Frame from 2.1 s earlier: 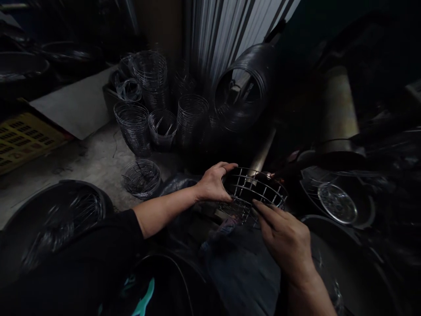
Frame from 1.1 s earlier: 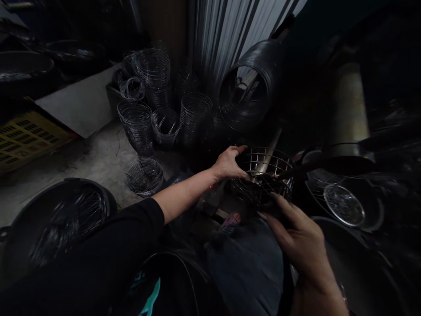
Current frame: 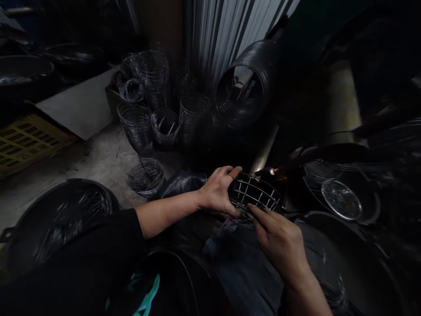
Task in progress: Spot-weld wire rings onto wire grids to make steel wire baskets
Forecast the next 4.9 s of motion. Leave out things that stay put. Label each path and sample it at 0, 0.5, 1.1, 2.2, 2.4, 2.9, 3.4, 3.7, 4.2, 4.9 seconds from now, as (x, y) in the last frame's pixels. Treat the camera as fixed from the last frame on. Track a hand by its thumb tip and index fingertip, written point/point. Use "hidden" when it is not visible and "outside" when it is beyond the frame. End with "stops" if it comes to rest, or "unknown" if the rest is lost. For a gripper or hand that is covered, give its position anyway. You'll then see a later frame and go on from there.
round steel wire basket: (254, 197) (262, 193) (266, 181) (251, 191) (251, 200) (262, 193) (265, 185) (266, 178) (265, 172) (250, 198)
left hand: (242, 218)/(243, 167) (249, 211)/(249, 162) (256, 193)/(254, 151) (233, 205)/(237, 164) (237, 217)/(241, 174) (250, 205)/(251, 164) (256, 191)/(256, 156) (258, 183)/(256, 150) (252, 184)/(246, 140) (237, 213)/(243, 173)
right hand: (258, 215)/(249, 206) (266, 208)/(256, 199) (270, 189)/(263, 183) (239, 230)/(232, 213) (241, 214)/(236, 211) (261, 208)/(256, 201) (266, 192)/(261, 187) (272, 184)/(268, 177) (261, 213)/(267, 196) (245, 216)/(241, 203)

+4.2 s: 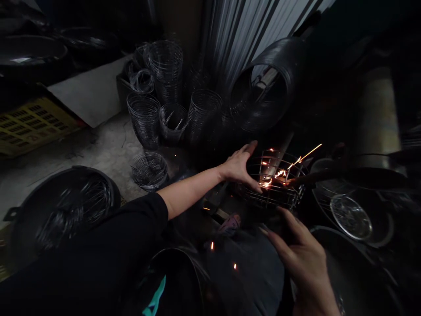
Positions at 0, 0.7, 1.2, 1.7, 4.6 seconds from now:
round steel wire basket: (273, 179) (255, 204) (271, 198) (273, 190) (150, 170)
left hand: (261, 192)/(258, 145) (242, 222)/(252, 180) (256, 209)/(270, 170) (263, 197)/(272, 160) unknown
right hand: (268, 225)/(276, 207) (251, 225)/(248, 212) (273, 214)/(266, 205) (277, 198)/(272, 193) unknown

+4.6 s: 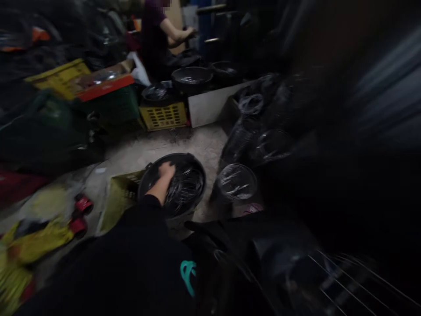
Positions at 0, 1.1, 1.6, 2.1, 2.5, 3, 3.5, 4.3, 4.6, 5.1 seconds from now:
wire grid basket frame: (345, 283) (345, 283) (345, 283) outside outside outside outside outside outside outside

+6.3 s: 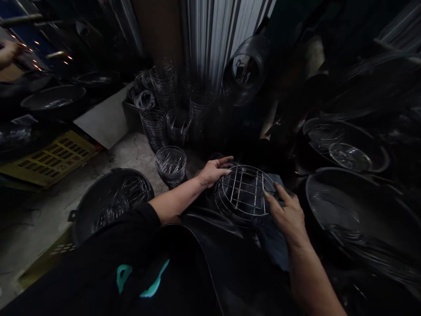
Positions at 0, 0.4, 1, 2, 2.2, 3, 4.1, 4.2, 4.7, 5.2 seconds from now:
wire grid basket frame: (245, 193) (245, 190) (244, 197) (248, 187) (248, 187) (249, 194) (241, 193) (243, 191) (268, 186) (258, 188)
steel wire ring: hidden hidden hidden (252, 158) (251, 185) (253, 192) hidden hidden hidden hidden
left hand: (232, 173)/(234, 158) (231, 175)/(229, 162) (243, 82)/(260, 45) (224, 135)/(230, 127) (225, 162)/(230, 156) (234, 179)/(239, 162) (231, 179)/(238, 166) (235, 181)/(240, 169) (255, 181)/(258, 157) (248, 187)/(250, 163)
right hand: (266, 193)/(274, 185) (270, 196)/(276, 187) (277, 200)/(287, 191) (277, 173)/(295, 160) (281, 178)/(283, 169) (280, 205)/(275, 194) (267, 218)/(272, 193) (269, 218)/(276, 192) (345, 284)/(349, 287) (331, 283)/(333, 286)

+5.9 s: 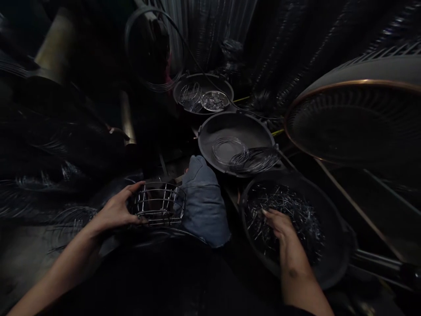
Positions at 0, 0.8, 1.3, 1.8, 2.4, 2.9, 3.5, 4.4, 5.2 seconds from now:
wire grid basket frame: (158, 203) (141, 218) (147, 214) (143, 213) (117, 185) (124, 185) (121, 179) (104, 154) (106, 144)
left hand: (146, 215)/(144, 181) (134, 229)/(129, 193) (138, 229)/(134, 191) (136, 232)/(136, 192) (121, 201)/(105, 168) (130, 200)/(116, 168) (126, 195)/(113, 163) (121, 165)/(105, 138) (121, 160)/(92, 131)
right hand: (262, 208)/(262, 210) (259, 231)/(260, 224) unknown

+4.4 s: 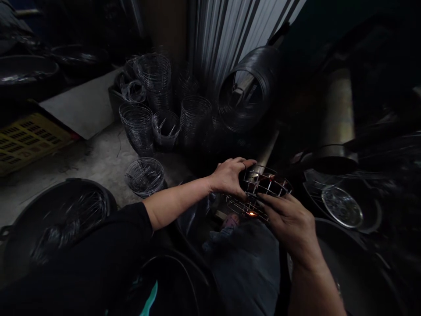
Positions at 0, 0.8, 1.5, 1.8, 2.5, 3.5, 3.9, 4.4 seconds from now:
wire grid basket frame: (262, 190) (263, 176) (239, 210) (246, 210) (257, 194) (258, 183) (262, 177) (244, 189)
left hand: (249, 199)/(258, 163) (246, 188)/(247, 143) (220, 219)/(230, 180) (229, 220)/(236, 182) (241, 207)/(244, 168) (247, 189)/(248, 156) (246, 186)/(242, 145) (220, 195)/(221, 161)
right hand: (263, 200)/(257, 195) (264, 218)/(262, 205) (235, 242)/(228, 233) (246, 230)/(241, 214) (264, 214)/(255, 207) (271, 190)/(268, 182) (268, 211)/(267, 201) (237, 252)/(237, 230)

